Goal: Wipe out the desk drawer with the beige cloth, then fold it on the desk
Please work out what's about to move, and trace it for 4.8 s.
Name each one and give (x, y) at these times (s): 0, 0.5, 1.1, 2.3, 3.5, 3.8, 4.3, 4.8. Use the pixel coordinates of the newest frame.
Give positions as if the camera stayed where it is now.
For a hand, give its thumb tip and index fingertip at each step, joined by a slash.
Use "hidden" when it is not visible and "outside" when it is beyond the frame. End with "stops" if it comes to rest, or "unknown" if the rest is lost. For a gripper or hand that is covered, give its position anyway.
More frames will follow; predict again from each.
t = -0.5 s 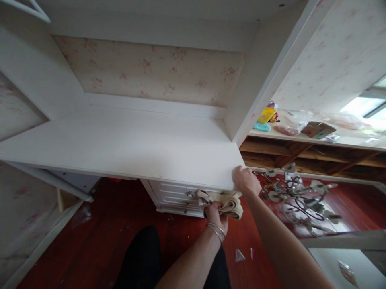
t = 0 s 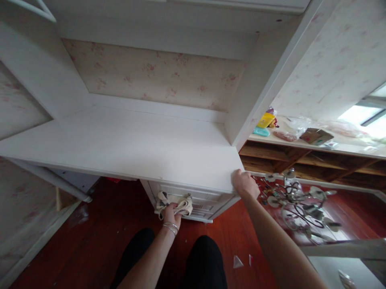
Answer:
beige patterned cloth: (174, 204) (167, 196) (217, 206) (161, 195) (168, 151) stops
left hand: (179, 204)/(175, 202) (170, 200)/(163, 191) (216, 209)/(213, 202) (162, 201)/(157, 194) (158, 162)/(169, 153) (130, 153)/(130, 146) (131, 155)/(132, 150) (132, 155)/(132, 150)

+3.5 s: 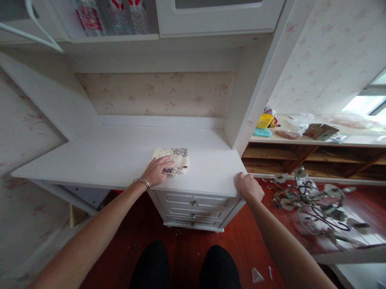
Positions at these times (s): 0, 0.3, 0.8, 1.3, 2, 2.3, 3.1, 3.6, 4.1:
left hand: (163, 171)/(173, 162) (137, 165)/(136, 159) (138, 167)/(138, 162) stops

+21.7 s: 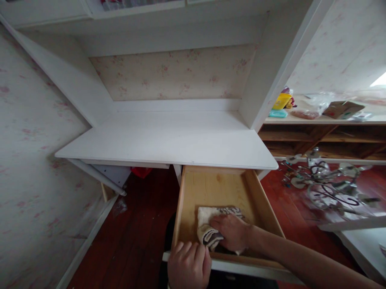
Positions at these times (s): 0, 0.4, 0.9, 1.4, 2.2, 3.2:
beige patterned cloth: (220, 226) (201, 210) (201, 183) (228, 185) (245, 232) (200, 199)
right hand: (221, 242)/(214, 232) (193, 223)/(189, 209) (196, 192)/(188, 178) (228, 194)/(215, 181) (248, 236)/(239, 235) (197, 209)/(190, 199)

